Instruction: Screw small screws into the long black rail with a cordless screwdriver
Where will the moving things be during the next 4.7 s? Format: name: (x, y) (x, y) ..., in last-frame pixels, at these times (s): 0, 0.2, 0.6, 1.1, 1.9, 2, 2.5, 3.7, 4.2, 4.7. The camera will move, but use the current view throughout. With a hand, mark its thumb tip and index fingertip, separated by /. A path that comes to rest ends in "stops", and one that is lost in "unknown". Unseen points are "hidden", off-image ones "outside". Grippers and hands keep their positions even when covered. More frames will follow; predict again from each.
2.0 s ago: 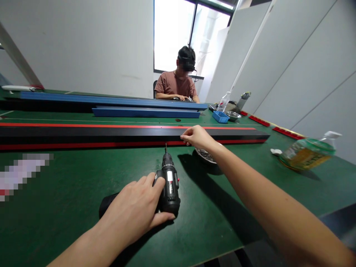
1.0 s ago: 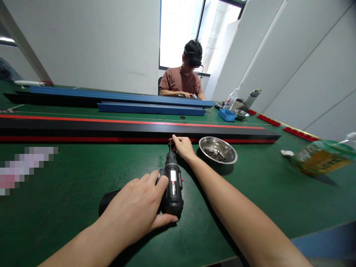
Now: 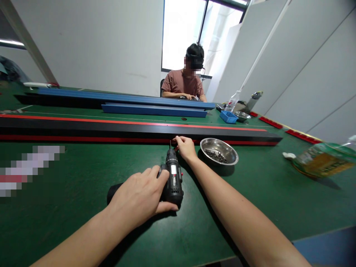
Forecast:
left hand: (175, 205)/(164, 180) (174, 206)/(164, 181) (173, 206)/(163, 181) (175, 209)/(165, 185) (174, 208)/(165, 185) (174, 208)/(165, 185) (174, 209)/(165, 185) (173, 214)/(165, 187) stops
right hand: (176, 137)/(172, 142) (175, 137)/(172, 142) (174, 138)/(171, 142) (205, 136)/(205, 142) (215, 157)/(214, 156) (214, 154)/(215, 155) (209, 145)/(212, 148) (172, 139)/(170, 146) (173, 140)/(171, 145) (173, 138)/(170, 142)

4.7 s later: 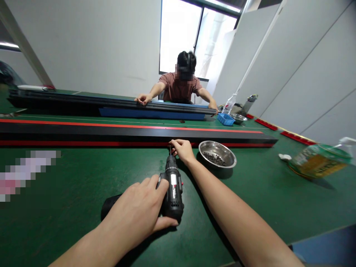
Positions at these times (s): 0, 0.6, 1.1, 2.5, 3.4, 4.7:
left hand: (174, 220)/(165, 191) (174, 212)/(163, 185) (173, 212)/(163, 186) (174, 213)/(165, 187) (172, 213)/(164, 188) (174, 218)/(165, 192)
right hand: (171, 141)/(169, 145) (173, 142)/(170, 145) (173, 143)/(170, 145) (212, 157)/(215, 158) (179, 139)/(180, 143) (173, 142)/(169, 145)

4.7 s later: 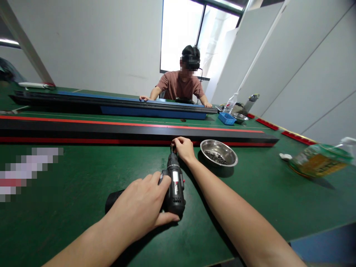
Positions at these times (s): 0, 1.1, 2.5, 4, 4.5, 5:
right hand: (174, 140)/(170, 144) (175, 141)/(171, 143) (212, 155)/(215, 155) (170, 140)/(171, 149) (170, 140)/(170, 148) (177, 135)/(172, 144)

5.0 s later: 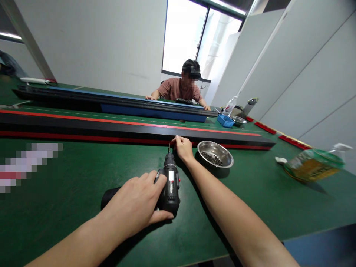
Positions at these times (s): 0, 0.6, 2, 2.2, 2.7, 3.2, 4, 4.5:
left hand: (170, 212)/(163, 187) (170, 214)/(163, 186) (171, 206)/(162, 180) (171, 203)/(162, 180) (174, 202)/(162, 180) (174, 202)/(162, 180) (173, 202)/(162, 179) (173, 204)/(164, 174)
right hand: (176, 135)/(170, 143) (174, 135)/(169, 143) (174, 137)/(169, 145) (172, 142)/(169, 146) (207, 143)/(204, 145) (202, 156)/(200, 155) (203, 149)/(202, 152) (206, 146)/(204, 148)

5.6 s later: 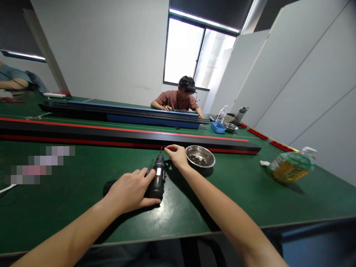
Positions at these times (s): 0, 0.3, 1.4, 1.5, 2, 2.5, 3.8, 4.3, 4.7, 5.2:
left hand: (159, 199)/(154, 176) (159, 201)/(155, 177) (159, 201)/(155, 177) (159, 201)/(155, 177) (160, 195)/(156, 169) (159, 195)/(159, 165) (159, 194)/(159, 166) (158, 198)/(159, 168) stops
right hand: (165, 149)/(165, 149) (162, 146)/(162, 147) (164, 144)/(161, 147) (165, 144)/(162, 147) (167, 144)/(164, 146) (181, 139)/(180, 145) (195, 159)/(194, 160) (198, 152)/(195, 153) (174, 145)/(173, 150) (163, 145)/(162, 149)

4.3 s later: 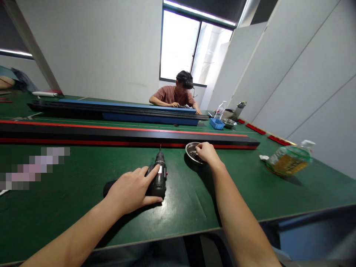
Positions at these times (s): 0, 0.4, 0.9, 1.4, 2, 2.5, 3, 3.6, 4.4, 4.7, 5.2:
right hand: (197, 148)/(195, 150) (173, 142)/(173, 147) (162, 143)/(161, 147) (162, 144)/(160, 148) (164, 139)/(159, 145) (162, 140)/(159, 145) (164, 138)/(160, 145) (169, 136)/(164, 144) (172, 136)/(170, 140) (196, 144)/(193, 144) (194, 158)/(194, 158)

